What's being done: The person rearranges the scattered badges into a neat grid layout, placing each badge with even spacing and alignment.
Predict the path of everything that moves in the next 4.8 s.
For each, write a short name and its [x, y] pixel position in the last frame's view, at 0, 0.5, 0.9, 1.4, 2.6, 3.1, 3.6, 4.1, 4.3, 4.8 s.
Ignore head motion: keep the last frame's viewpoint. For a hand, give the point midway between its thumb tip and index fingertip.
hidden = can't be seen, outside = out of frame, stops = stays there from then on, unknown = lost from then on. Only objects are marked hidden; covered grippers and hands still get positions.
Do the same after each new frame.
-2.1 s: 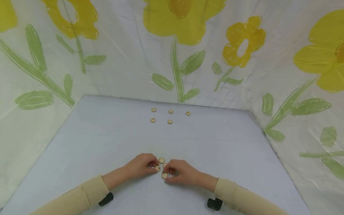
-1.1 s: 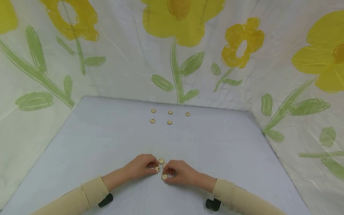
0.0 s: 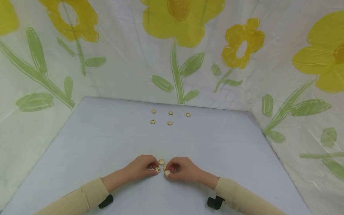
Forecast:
round wooden badge: [167, 173] [169, 164] [172, 157] [175, 146] [183, 132] [185, 128] [187, 126] stops
right hand: [165, 174] [167, 165] [169, 158] [173, 147] [181, 133] [184, 129] [185, 127] stops

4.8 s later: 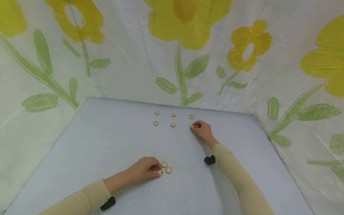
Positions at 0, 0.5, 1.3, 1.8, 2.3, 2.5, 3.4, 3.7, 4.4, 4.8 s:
right hand: [190, 127] [190, 126] [188, 130] [184, 137] [177, 144] [175, 148] [169, 165] [168, 169] stops

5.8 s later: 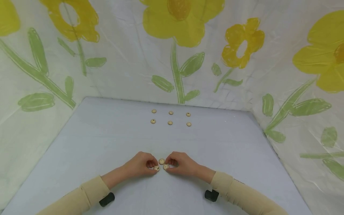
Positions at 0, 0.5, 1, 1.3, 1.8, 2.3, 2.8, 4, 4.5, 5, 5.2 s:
round wooden badge with dark spot: [157, 168] [157, 167] [156, 158] [154, 153] [153, 144] [152, 137] stops
left hand: [155, 169] [155, 168] [153, 159] [152, 154] [151, 146] [150, 139] [149, 137] [149, 137] [149, 138] [150, 143] [151, 146]

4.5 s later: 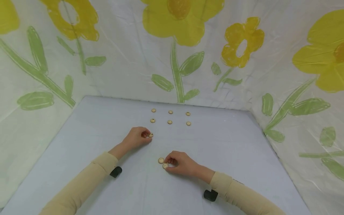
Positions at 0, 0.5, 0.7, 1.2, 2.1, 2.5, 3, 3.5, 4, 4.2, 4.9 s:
left hand: [148, 137] [149, 142] [151, 146] [155, 155] [157, 161] stops

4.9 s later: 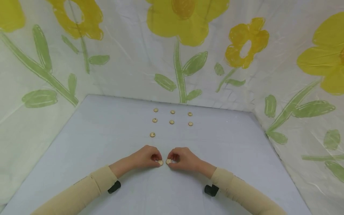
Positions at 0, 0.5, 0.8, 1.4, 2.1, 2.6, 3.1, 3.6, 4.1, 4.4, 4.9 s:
round wooden badge: [169, 161] [171, 149] [171, 144] [171, 139] stops
right hand: [166, 162] [168, 150] [169, 144] [170, 139] [169, 137] [169, 137] [173, 138] [175, 144] [178, 153] [179, 158] [181, 169]

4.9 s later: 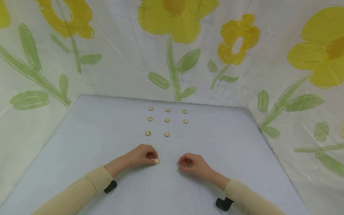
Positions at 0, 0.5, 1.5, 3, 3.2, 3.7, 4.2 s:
round wooden badge: [157, 161] [157, 160] [157, 160] [178, 143] [181, 140] [186, 137] hidden
left hand: [155, 162] [154, 161] [155, 161] [176, 143] [179, 141] [184, 138] unknown
right hand: [177, 166] [178, 175] [177, 180] stops

